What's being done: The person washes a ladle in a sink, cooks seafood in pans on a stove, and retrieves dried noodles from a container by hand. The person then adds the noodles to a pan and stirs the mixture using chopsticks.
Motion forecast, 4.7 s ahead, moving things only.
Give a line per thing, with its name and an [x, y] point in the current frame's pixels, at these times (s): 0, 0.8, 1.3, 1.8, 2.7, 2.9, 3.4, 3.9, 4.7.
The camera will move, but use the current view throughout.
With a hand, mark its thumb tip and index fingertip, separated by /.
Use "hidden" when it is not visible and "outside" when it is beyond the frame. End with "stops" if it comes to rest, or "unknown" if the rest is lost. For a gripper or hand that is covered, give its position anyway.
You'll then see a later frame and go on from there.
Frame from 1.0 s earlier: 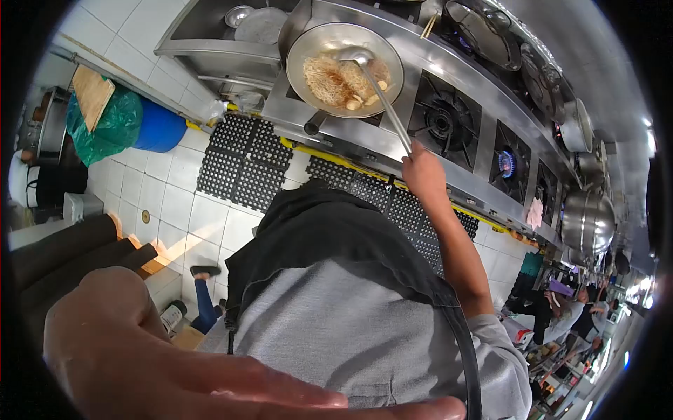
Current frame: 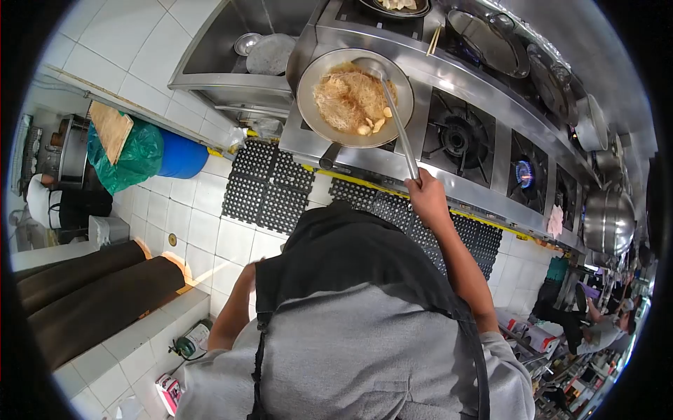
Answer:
long metal ladle: [395, 113] [397, 155] [421, 129] [454, 126] stops
wooden chopstick: [432, 41] [432, 41] [432, 41] [432, 41] [450, 88] [430, 124] [326, 92] hidden hidden
wooden chopstick: [436, 41] [436, 41] [436, 41] [436, 41] [454, 89] [435, 117] [385, 104] hidden hidden
left hand: [266, 257]/[275, 263] [261, 247]/[261, 245] [253, 244]/[252, 242] [397, 53]/[388, 53] [444, 101]/[442, 104] [422, 155]/[422, 155] [306, 95]/[300, 103] [327, 72]/[326, 71] [350, 99]/[347, 100]
right hand: [410, 181]/[417, 179] [431, 229]/[436, 223] [435, 210]/[443, 201] [448, 186]/[460, 179] [454, 163]/[453, 159] [425, 145]/[416, 144] [399, 117]/[396, 111] [389, 109]/[390, 110] [389, 88]/[390, 89]

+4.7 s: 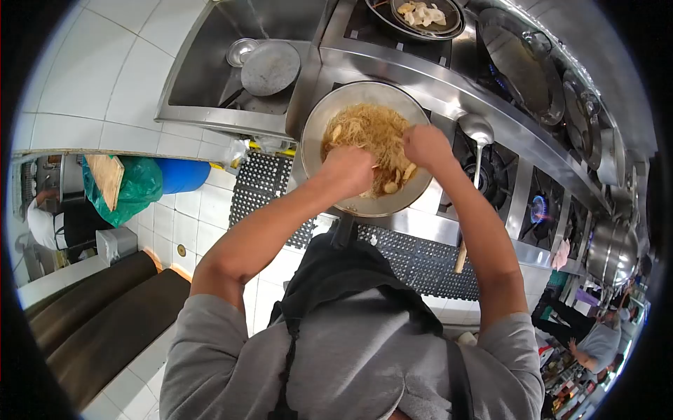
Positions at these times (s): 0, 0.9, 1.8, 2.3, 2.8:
wooden chopstick: hidden hidden [335, 162] [342, 149] [360, 157]
wooden chopstick: hidden [375, 190] [370, 163] [375, 177] [416, 169]
left hand: [365, 170]/[361, 169] [344, 134]/[338, 136] [327, 164]/[321, 165] [333, 147]/[325, 150] [353, 156]/[347, 156]
right hand: [411, 144]/[411, 142] [392, 194]/[390, 193] [393, 169]/[392, 169] [392, 182]/[391, 182] [430, 176]/[430, 177]

